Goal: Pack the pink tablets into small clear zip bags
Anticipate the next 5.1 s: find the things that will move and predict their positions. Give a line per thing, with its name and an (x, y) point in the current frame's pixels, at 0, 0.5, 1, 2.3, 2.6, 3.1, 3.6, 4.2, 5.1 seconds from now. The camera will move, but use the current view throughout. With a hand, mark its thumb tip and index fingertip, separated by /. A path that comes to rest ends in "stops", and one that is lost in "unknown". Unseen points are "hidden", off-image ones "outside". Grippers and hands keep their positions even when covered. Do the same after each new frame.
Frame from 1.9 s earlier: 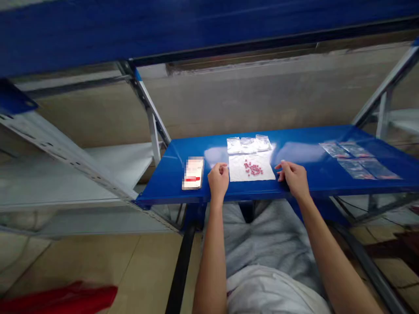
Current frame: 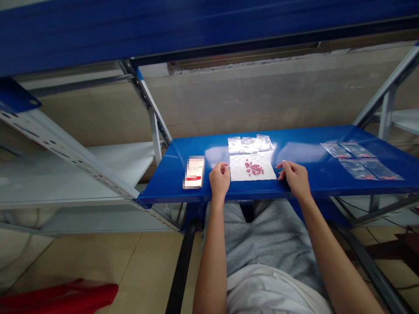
left hand: (225, 168)/(229, 166) (225, 168)/(229, 166) (225, 168)/(229, 166) (226, 169)/(229, 166) (226, 168)/(229, 166) (226, 169)/(229, 167) (226, 170)/(230, 167) (225, 167)/(229, 165) (334, 167)/(333, 166)
right hand: (282, 161)/(276, 169) (282, 161)/(276, 169) (282, 161)/(276, 169) (282, 162)/(277, 169) (282, 162)/(277, 170) (282, 162)/(277, 169) (276, 166)/(277, 167) (286, 156)/(276, 165) (347, 172)/(348, 174)

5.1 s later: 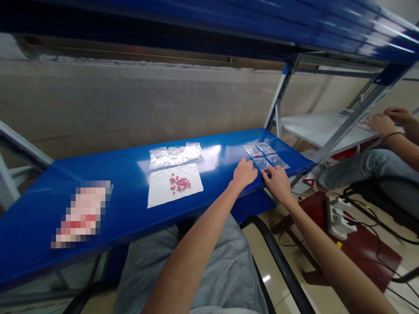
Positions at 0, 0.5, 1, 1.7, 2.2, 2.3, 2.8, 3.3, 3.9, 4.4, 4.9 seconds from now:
small clear zip bag: (262, 164) (262, 167) (253, 170) (171, 180) (143, 194) (143, 195) (147, 197) (150, 196) (151, 196) (143, 194) (151, 188)
left hand: (254, 168)/(254, 167) (256, 165)/(252, 161) (245, 165)/(247, 165) (184, 167)/(186, 167) (171, 182)/(173, 177) (173, 184)/(174, 176) (170, 184)/(175, 181) (167, 184)/(172, 177) (169, 183)/(175, 181) (154, 183)/(159, 179) (165, 180)/(167, 174)
right hand: (263, 171)/(265, 172) (268, 174)/(266, 171) (260, 177)/(258, 175) (185, 161)/(188, 171) (169, 175)/(172, 183) (167, 177)/(173, 186) (169, 178)/(174, 189) (175, 180)/(175, 188) (175, 179)/(174, 188) (175, 181)/(177, 191) (178, 171)/(180, 178)

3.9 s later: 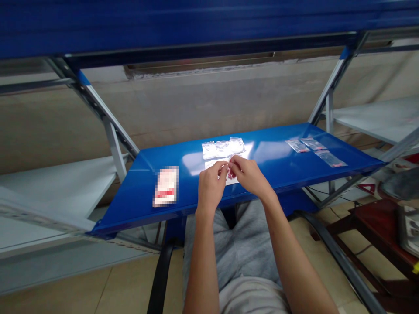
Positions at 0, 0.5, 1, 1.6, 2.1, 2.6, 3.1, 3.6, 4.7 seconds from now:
small clear zip bag: (228, 170) (224, 167) (228, 164) (229, 167) (234, 162) (235, 154) (234, 156) (232, 154) (230, 157)
left hand: (227, 166)/(230, 166) (216, 165)/(219, 163) (224, 163)/(224, 160) (223, 172)/(227, 173) (230, 162)/(231, 163) (223, 155)/(225, 150) (225, 156)/(228, 154) (224, 159)/(225, 158) (222, 161)/(223, 160)
right hand: (230, 164)/(231, 171) (232, 165)/(235, 173) (235, 157)/(234, 163) (237, 162)/(237, 162) (240, 160)/(244, 161) (243, 153)/(247, 152) (242, 151)/(242, 151) (237, 150)/(236, 149) (239, 153)/(234, 149)

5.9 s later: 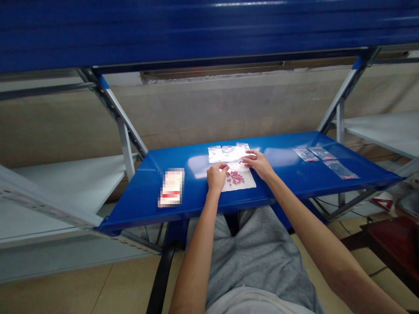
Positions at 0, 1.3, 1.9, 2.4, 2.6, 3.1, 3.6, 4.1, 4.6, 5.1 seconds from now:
small clear zip bag: (235, 163) (235, 165) (234, 165) (234, 165) (234, 165) (234, 165) (234, 165) (238, 163) (241, 167) (223, 156)
left hand: (227, 167)/(228, 166) (228, 167)/(229, 167) (229, 168)/(229, 168) (229, 168)/(229, 168) (229, 168)/(230, 168) (229, 168)/(230, 168) (229, 167)/(230, 167) (234, 160)/(232, 160) (236, 163)/(241, 156) (221, 157)/(214, 152)
right hand: (241, 158)/(244, 153) (241, 164)/(238, 162) (240, 163)/(238, 160) (239, 164)/(236, 159) (238, 163)/(237, 161) (238, 165)/(238, 159) (239, 165)/(239, 161) (242, 164)/(245, 158) (248, 169)/(245, 164) (228, 155)/(230, 150)

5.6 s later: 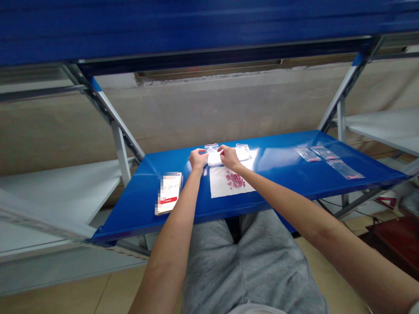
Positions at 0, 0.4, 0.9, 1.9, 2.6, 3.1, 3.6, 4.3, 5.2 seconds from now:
small clear zip bag: (345, 169) (345, 169) (341, 163) (320, 168) (221, 171) (229, 177) (238, 175) (238, 177) (237, 178)
left hand: (207, 155)/(206, 152) (209, 154)/(205, 151) (236, 142)/(236, 136) (307, 164)/(296, 158) (220, 167)/(217, 164) (234, 171)/(235, 169) (241, 175)/(242, 166) (237, 172)/(238, 168) (238, 172)/(238, 171)
right hand: (224, 155)/(217, 152) (224, 156)/(217, 157) (341, 165)/(335, 161) (325, 172)/(322, 166) (222, 170)/(222, 173) (231, 164)/(232, 176) (241, 164)/(243, 172) (237, 167)/(239, 173) (237, 166)/(240, 175)

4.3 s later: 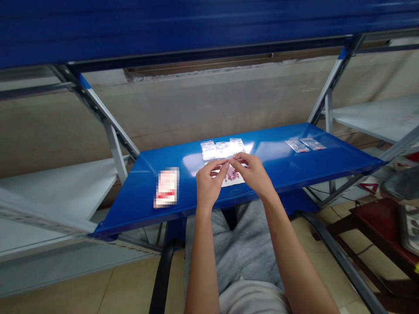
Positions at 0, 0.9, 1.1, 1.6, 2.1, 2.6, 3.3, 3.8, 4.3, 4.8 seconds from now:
left hand: (229, 164)/(230, 161) (230, 164)/(230, 163) (230, 165)/(231, 163) (229, 165)/(230, 164) (226, 165)/(230, 168) (228, 171)/(230, 162) (225, 170)/(228, 165) (218, 166)/(225, 164) (224, 165)/(224, 168) (225, 164)/(223, 167)
right hand: (228, 159)/(231, 165) (228, 159)/(232, 167) (228, 159)/(232, 167) (228, 160)/(231, 167) (229, 164)/(231, 169) (232, 168)/(232, 174) (229, 169)/(233, 173) (224, 179)/(222, 159) (220, 178)/(219, 157) (220, 176)/(218, 156)

